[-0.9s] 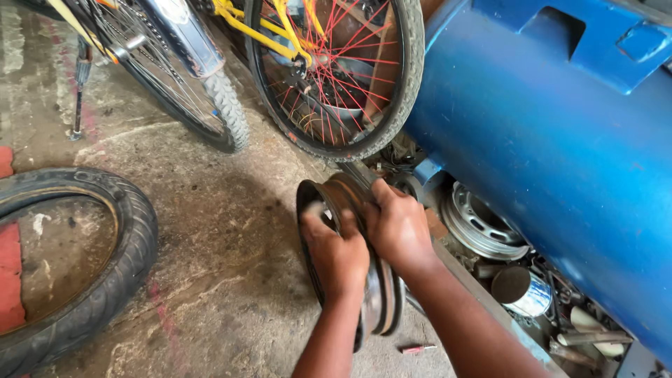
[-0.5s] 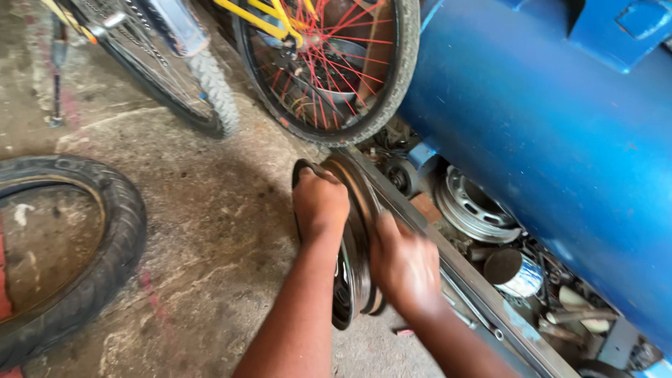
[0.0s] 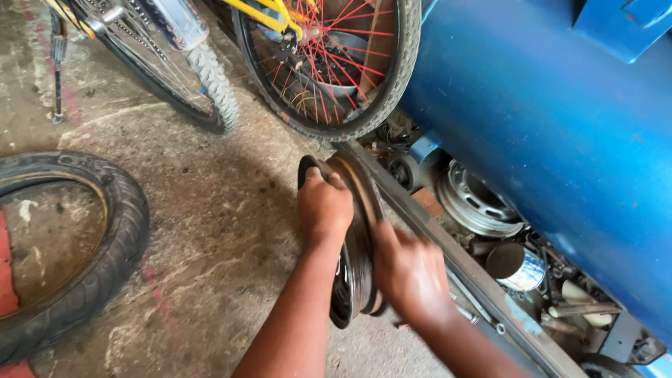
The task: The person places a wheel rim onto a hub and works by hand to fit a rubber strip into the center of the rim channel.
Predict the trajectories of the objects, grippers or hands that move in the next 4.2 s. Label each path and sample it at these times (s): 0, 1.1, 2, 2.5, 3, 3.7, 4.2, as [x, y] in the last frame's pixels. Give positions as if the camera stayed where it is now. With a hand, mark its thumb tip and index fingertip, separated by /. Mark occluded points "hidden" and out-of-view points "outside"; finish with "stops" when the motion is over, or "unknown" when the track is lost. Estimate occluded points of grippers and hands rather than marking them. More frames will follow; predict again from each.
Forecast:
rusty black metal wheel rim: [349, 237] [353, 235] [356, 242] [352, 242] [352, 242] [364, 240] [357, 233]
left hand: [335, 175]/[325, 180] [345, 177]/[327, 172] [346, 176]/[336, 180] [346, 178]/[336, 180] [344, 178]/[331, 179] [352, 179]/[338, 181] [340, 167]/[329, 171]
right hand: [382, 229]/[380, 217] [384, 216]/[391, 199] [394, 250]/[403, 242] [391, 243]/[396, 242] [389, 243]/[394, 230] [372, 165]/[382, 160] [433, 241]/[440, 240]

